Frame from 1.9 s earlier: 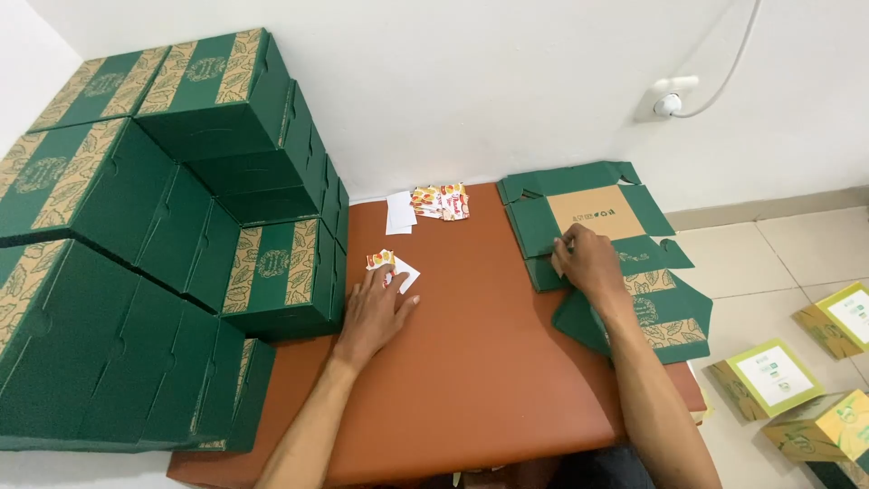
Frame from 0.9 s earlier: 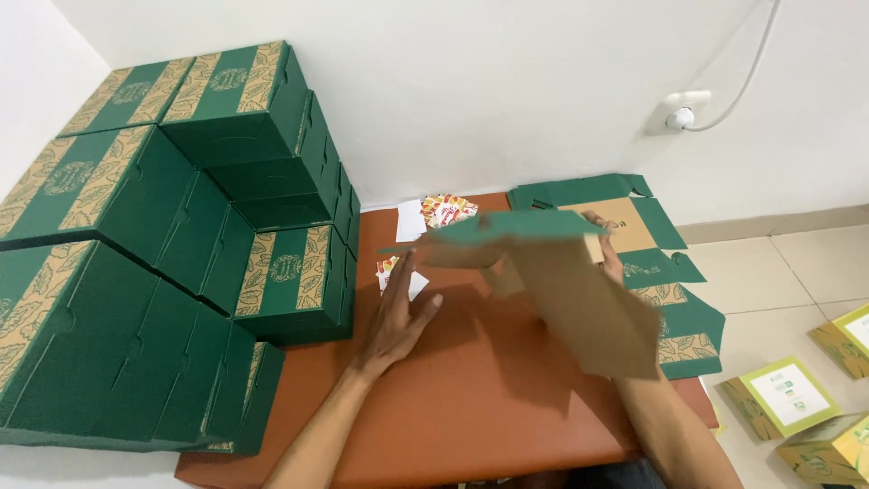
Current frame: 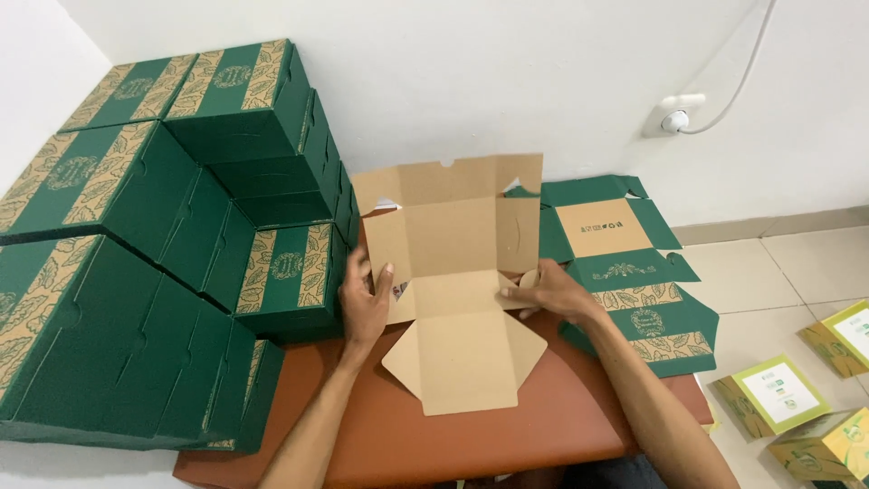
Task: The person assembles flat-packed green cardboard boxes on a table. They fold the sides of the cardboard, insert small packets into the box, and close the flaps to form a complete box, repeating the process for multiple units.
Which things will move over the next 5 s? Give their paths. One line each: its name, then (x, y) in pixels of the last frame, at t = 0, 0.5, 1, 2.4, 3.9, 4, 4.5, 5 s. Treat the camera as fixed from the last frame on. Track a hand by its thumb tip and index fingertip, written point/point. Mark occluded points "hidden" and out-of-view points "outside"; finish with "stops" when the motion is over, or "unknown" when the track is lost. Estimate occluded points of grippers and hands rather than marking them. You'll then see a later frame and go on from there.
green cardboard box with brown inside: (455, 278) (459, 274) (448, 279) (456, 287) (459, 256) stops
sauce packet with white paper slip: (399, 289) (399, 289) (399, 289) (399, 289) (399, 289) (399, 289) (386, 272) (378, 271)
left hand: (390, 271)/(372, 247) (416, 280)/(376, 236) (438, 320)/(408, 265) (397, 280)/(395, 263) (418, 290)/(387, 252) (420, 291)/(388, 254) (391, 291)/(398, 284) (429, 292)/(431, 293)
right hand: (496, 298)/(497, 273) (502, 259)/(546, 198) (499, 286)/(503, 278) (497, 290)/(494, 265) (512, 261)/(511, 254) (516, 255)/(507, 246) (485, 296)/(485, 283) (490, 289)/(490, 288)

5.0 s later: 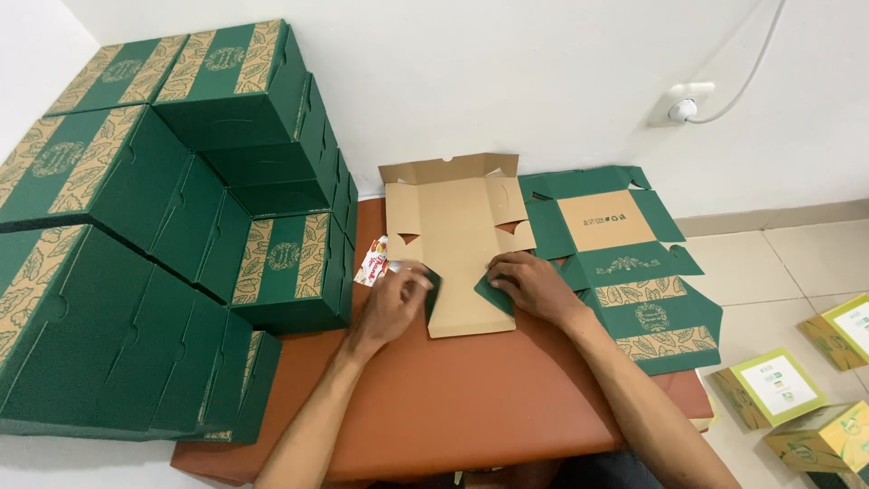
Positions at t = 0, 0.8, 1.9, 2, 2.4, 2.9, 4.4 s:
left hand: (428, 284)/(431, 285) (428, 314)/(433, 287) (453, 302)/(431, 285) (431, 287)/(405, 253) (437, 291)/(420, 244) (445, 291)/(446, 268) (428, 288)/(397, 232)
right hand: (490, 281)/(491, 280) (492, 286)/(484, 257) (482, 287)/(506, 236) (492, 281)/(513, 233) (476, 285)/(479, 240) (469, 284)/(465, 261) (515, 247)/(515, 237)

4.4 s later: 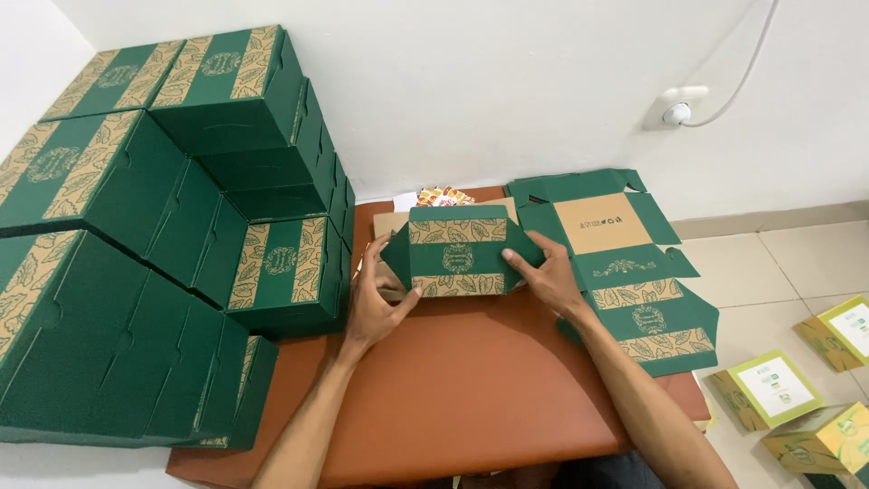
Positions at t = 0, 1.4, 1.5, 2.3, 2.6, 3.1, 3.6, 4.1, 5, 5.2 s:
green cardboard box with brown inside: (458, 254) (457, 287) (453, 292) (455, 304) (459, 332) (456, 328) (456, 327) (450, 286) (451, 274) (450, 273)
left hand: (425, 291)/(394, 235) (396, 305)/(423, 297) (420, 307)/(438, 289) (458, 328)/(445, 289) (461, 367)/(464, 309) (419, 331)/(467, 308) (425, 324)/(463, 318) (461, 354)/(477, 338) (466, 365)/(481, 338) (464, 367)/(483, 339)
right hand: (511, 250)/(512, 241) (485, 302)/(481, 290) (477, 303)/(465, 285) (463, 317)/(457, 314) (475, 293)/(462, 269) (471, 302)/(467, 279) (483, 272)/(492, 236) (500, 246)/(502, 225) (499, 256)/(504, 247) (494, 258)/(503, 242)

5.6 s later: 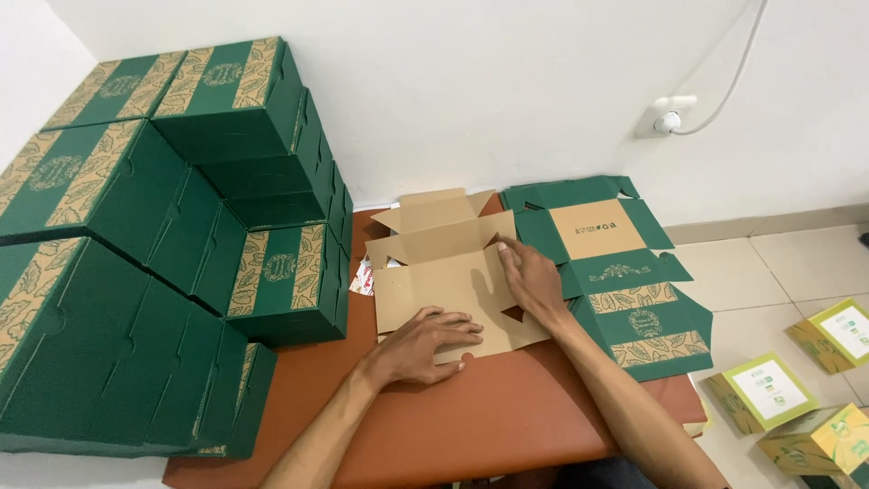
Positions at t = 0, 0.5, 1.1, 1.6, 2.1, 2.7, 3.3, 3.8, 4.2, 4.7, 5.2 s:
green cardboard box with brown inside: (448, 278) (445, 279) (445, 280) (449, 278) (449, 279) (449, 278) (444, 270) (448, 273) (448, 270) (447, 270) (446, 255)
left hand: (463, 366)/(480, 344) (463, 338)/(475, 326) (406, 282)/(386, 262) (418, 287)/(423, 276) (443, 311)/(448, 292) (446, 320)/(445, 266) (408, 294)/(409, 268) (412, 284)/(394, 266) (419, 287)/(411, 262) (438, 359)/(456, 289) (400, 269)/(389, 289)
right hand: (502, 244)/(499, 241) (476, 293)/(471, 281) (470, 293)/(466, 278) (471, 293)/(465, 278) (472, 294)/(464, 278) (465, 320)/(461, 272) (520, 263)/(517, 234) (477, 313)/(454, 294) (475, 314)/(465, 281) (489, 345)/(458, 294) (514, 245)/(525, 254)

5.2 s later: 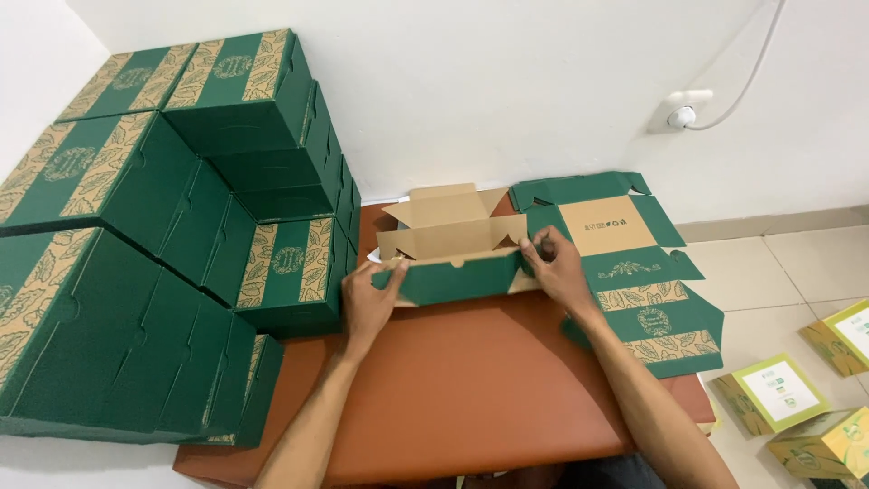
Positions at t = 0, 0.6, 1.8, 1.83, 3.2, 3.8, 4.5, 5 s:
green cardboard box with brown inside: (452, 251) (450, 256) (489, 244) (489, 248) (509, 253) (506, 256) (502, 259) (496, 253)
left hand: (407, 265)/(395, 284) (466, 316)/(473, 289) (406, 295)/(422, 288) (406, 295)/(420, 288) (446, 293)/(456, 274) (458, 294)/(453, 290) stops
right hand: (521, 242)/(533, 251) (482, 289)/(493, 249) (553, 252)/(551, 231) (551, 251)/(548, 233) (471, 287)/(469, 286) (470, 295)/(460, 276) (557, 306)/(512, 283) (499, 281)/(499, 281)

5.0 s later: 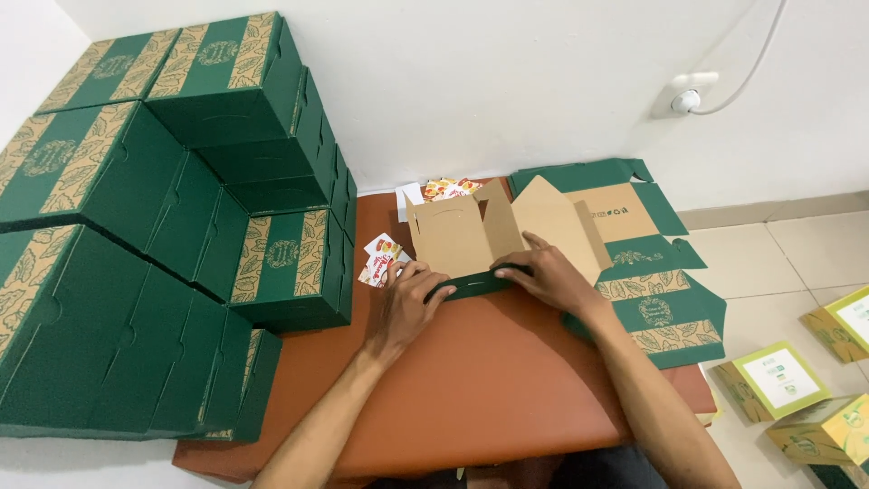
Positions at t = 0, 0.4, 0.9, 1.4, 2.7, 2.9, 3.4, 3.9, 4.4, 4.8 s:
green cardboard box with brown inside: (496, 244) (493, 242) (490, 242) (471, 255) (445, 276) (450, 264) (445, 262) stops
left hand: (453, 286)/(450, 283) (453, 287)/(451, 283) (456, 289)/(453, 287) (479, 320)/(466, 297) (474, 359)/(475, 322) (464, 322)/(468, 315) (454, 296)/(464, 287) (451, 293)/(450, 267) (453, 296)/(453, 267) (456, 298)/(457, 268)
right hand: (499, 273)/(499, 273) (477, 280)/(486, 277) (470, 291)/(476, 272) (488, 280)/(505, 276) (510, 260)/(528, 297) (541, 235)/(536, 279) (498, 266)/(506, 277) (497, 270)/(516, 269) (496, 264)/(515, 269) (491, 270)/(514, 273)

